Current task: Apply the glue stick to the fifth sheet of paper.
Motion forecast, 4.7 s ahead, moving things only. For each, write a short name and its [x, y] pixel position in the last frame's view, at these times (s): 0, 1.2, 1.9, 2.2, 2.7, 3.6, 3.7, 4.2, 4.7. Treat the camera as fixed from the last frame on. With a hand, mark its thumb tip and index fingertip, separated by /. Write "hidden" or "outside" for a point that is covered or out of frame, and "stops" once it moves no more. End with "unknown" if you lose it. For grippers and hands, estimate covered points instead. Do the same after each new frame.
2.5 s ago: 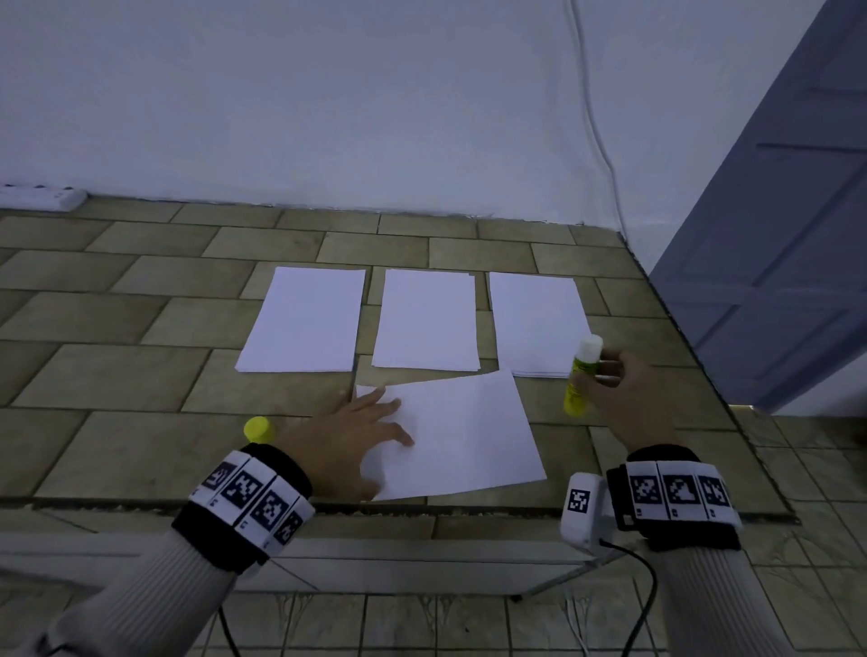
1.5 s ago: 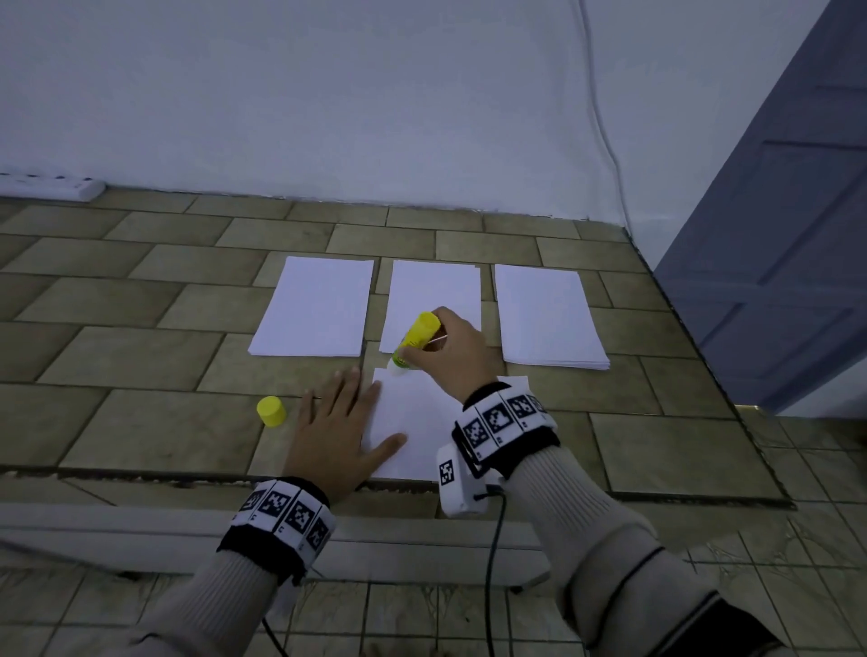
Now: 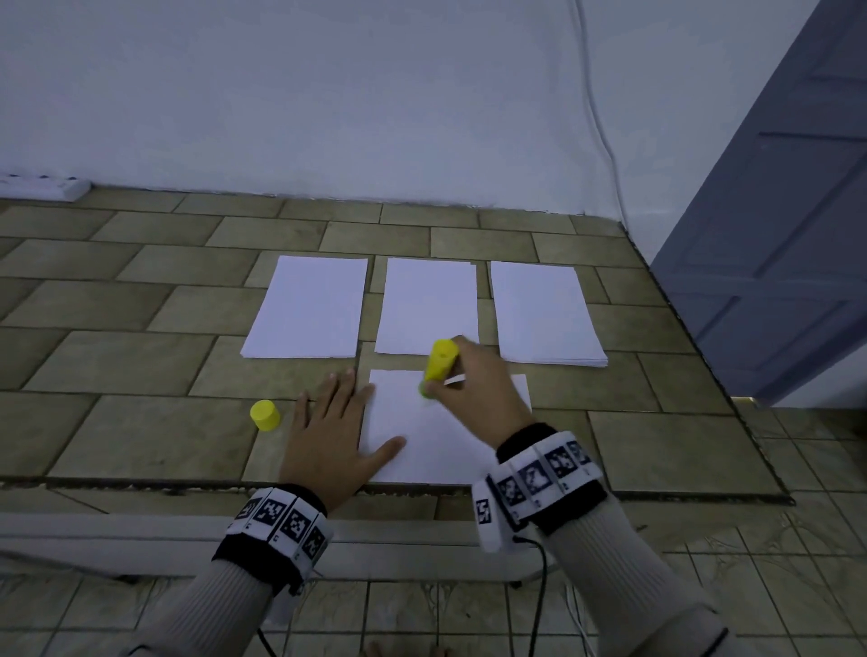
yellow glue stick: [438, 368] [529, 393] [391, 428] [485, 427] [526, 417] [384, 373] [390, 357] [449, 422] [452, 381]
left hand: [402, 435]/[372, 383] [411, 465]/[369, 381] [408, 453]/[369, 397] [414, 473]/[369, 381] [413, 472]/[369, 380] [415, 472]/[367, 381] [414, 473]/[368, 384] [411, 461]/[370, 382] [411, 464]/[369, 381]
right hand: [427, 386]/[439, 379] [517, 405]/[525, 400] [384, 443]/[388, 422] [474, 442]/[482, 433] [511, 427]/[516, 416] [384, 394]/[387, 373] [389, 376]/[396, 355] [442, 440]/[446, 422] [448, 400]/[454, 386]

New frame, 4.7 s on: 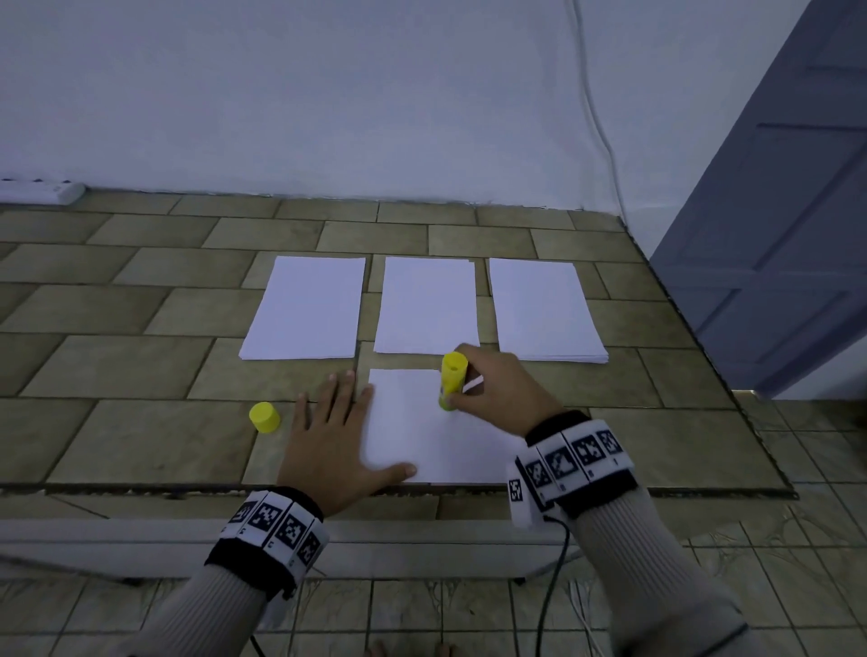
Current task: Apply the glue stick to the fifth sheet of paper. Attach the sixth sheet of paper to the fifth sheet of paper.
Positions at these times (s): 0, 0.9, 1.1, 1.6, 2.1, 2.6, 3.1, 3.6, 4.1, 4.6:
yellow glue stick: [451, 381] [540, 437] [533, 410] [526, 349] [576, 381] [618, 359] stops
white paper sheet: [545, 309] [545, 309] [545, 309] [545, 309] [545, 309] [545, 309] [545, 309] [545, 309] [541, 304] [479, 294]
left hand: [412, 464]/[368, 381] [413, 464]/[368, 383] [412, 465]/[367, 383] [412, 464]/[368, 381] [412, 463]/[367, 382] [411, 457]/[367, 383] [405, 448]/[366, 381] [406, 451]/[367, 381] [405, 446]/[367, 389] [372, 381]/[371, 358]
right hand: [447, 399]/[454, 385] [528, 452]/[526, 435] [521, 427]/[524, 415] [516, 361]/[523, 342] [567, 387]/[577, 371] [601, 368]/[630, 350] [527, 353]/[532, 352] [510, 345]/[540, 336] [508, 349]/[535, 336] [500, 337]/[504, 310]

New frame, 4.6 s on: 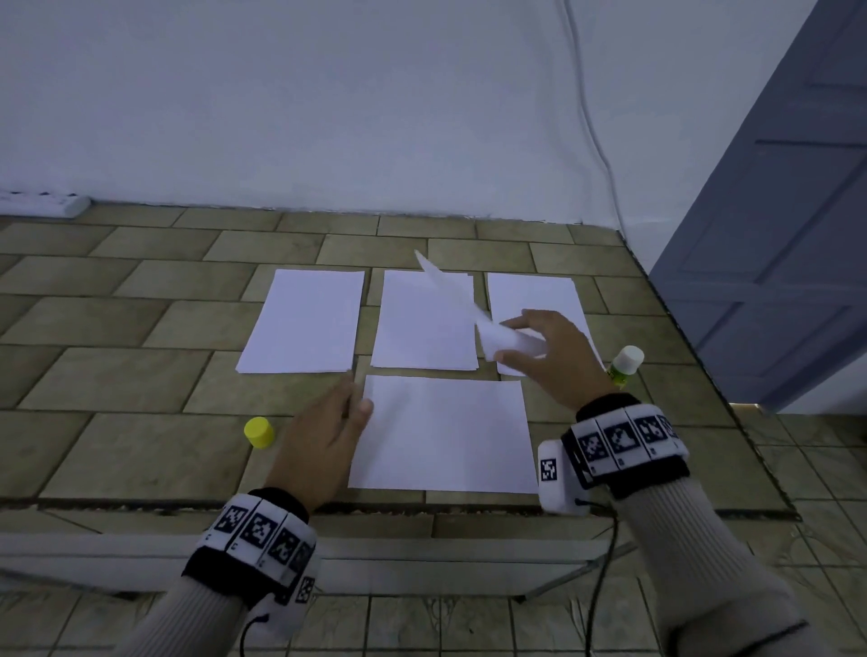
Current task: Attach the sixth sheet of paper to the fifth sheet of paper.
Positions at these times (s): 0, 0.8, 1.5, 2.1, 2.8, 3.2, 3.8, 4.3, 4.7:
white paper sheet: [474, 312] [445, 384] [446, 421] [446, 423] [445, 423] [442, 421] [443, 433] stops
left hand: [367, 397]/[367, 373] [367, 402]/[379, 382] [372, 421]/[380, 403] [374, 429]/[381, 412] [374, 436]/[379, 418] [370, 438]/[375, 421] [399, 422]/[382, 378] [386, 432]/[369, 411] [400, 432]/[370, 404]
right hand: [496, 353]/[500, 325] [521, 422]/[514, 367] [518, 444]/[513, 420] [521, 452]/[515, 425] [522, 453]/[516, 426] [520, 452]/[513, 426] [515, 443]/[508, 420] [387, 435]/[401, 390] [494, 427]/[509, 385]

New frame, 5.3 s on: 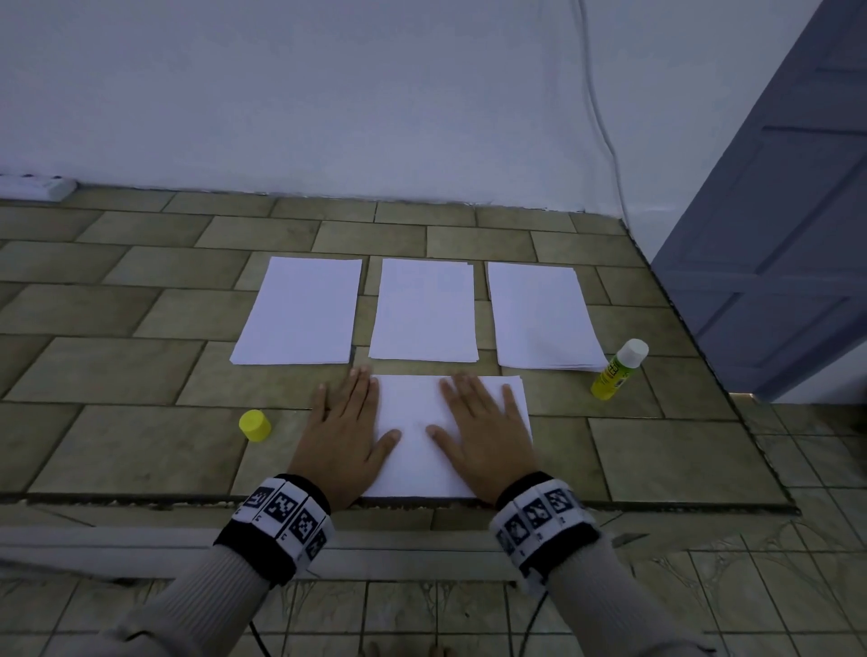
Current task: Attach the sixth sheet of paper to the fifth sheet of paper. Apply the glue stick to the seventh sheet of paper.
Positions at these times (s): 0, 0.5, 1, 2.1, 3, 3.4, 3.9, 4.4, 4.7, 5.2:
yellow glue stick: [618, 370] [618, 370] [618, 370] [618, 370] [618, 370] [618, 370] [618, 368] [619, 366] [615, 366] [598, 364]
white paper sheet: [433, 432] [433, 432] [448, 437] [439, 312] [423, 309] stops
white paper sheet: [301, 310] [301, 310] [301, 310] [301, 310] [301, 310] [301, 310] [301, 310] [301, 310] [305, 298] [458, 393]
left hand: [397, 422]/[369, 390] [413, 440]/[372, 381] [415, 447]/[375, 376] [415, 443]/[375, 370] [413, 441]/[380, 377] [415, 441]/[381, 376] [378, 346]/[353, 314] [340, 350]/[301, 340] [327, 319]/[299, 316] [408, 441]/[421, 395]
right hand: [433, 422]/[443, 378] [488, 425]/[492, 381] [481, 404]/[489, 376] [484, 313]/[482, 300] [455, 341]/[470, 316] [452, 334]/[471, 315] [574, 324]/[611, 290] [597, 362]/[638, 355] [596, 378]/[616, 370] [582, 378]/[603, 359]

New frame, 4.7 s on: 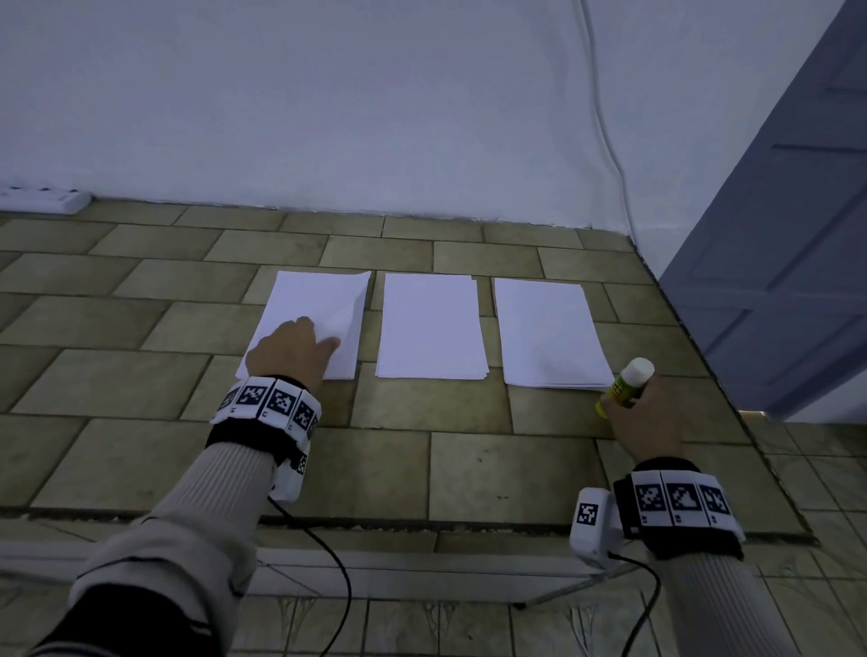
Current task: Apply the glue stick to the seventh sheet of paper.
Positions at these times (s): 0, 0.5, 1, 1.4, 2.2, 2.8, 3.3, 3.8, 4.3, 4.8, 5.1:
yellow glue stick: [625, 387] [607, 385] [543, 387] [481, 389] [382, 373] [524, 377] [425, 401] [409, 409] [539, 416] [377, 450] [406, 453]
white paper sheet: [312, 314] [464, 416] [455, 451] [447, 459] [437, 461] stops
left hand: [333, 334]/[305, 331] [412, 461]/[426, 414] [399, 466]/[396, 411] [394, 458]/[376, 409] [395, 455]/[371, 406] [394, 458]/[370, 403] [404, 477]/[369, 396] [403, 477]/[365, 395] [405, 480]/[365, 395] [412, 490]/[366, 407] [414, 495]/[365, 398]
right hand: [605, 399]/[625, 390] [590, 398]/[611, 379] [533, 395]/[545, 377] [470, 392]/[482, 372] [375, 381]/[385, 361] [515, 380]/[527, 370] [414, 415]/[425, 408] [402, 425]/[410, 419] [527, 431]/[535, 423] [370, 465]/[380, 449] [396, 470]/[406, 451]

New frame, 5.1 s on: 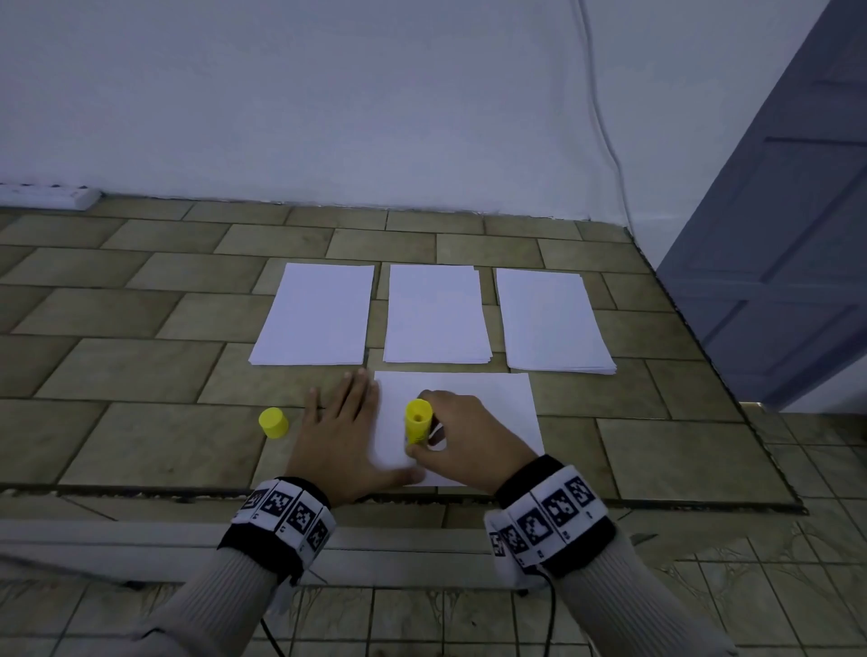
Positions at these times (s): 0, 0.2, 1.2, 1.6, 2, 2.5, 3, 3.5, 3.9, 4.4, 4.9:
yellow glue stick: [417, 425] [481, 428] [380, 417] [399, 355] [456, 418] [455, 403] [462, 359] [546, 436] [537, 404] [526, 351] [569, 383]
right hand: [407, 445]/[415, 428] [469, 442]/[477, 435] [377, 438]/[379, 418] [395, 372]/[403, 362] [448, 436]/[450, 422] [450, 419]/[452, 409] [458, 376]/[465, 371] [542, 451]/[532, 438] [530, 421]/[528, 409] [519, 366]/[525, 347] [562, 391]/[572, 379]

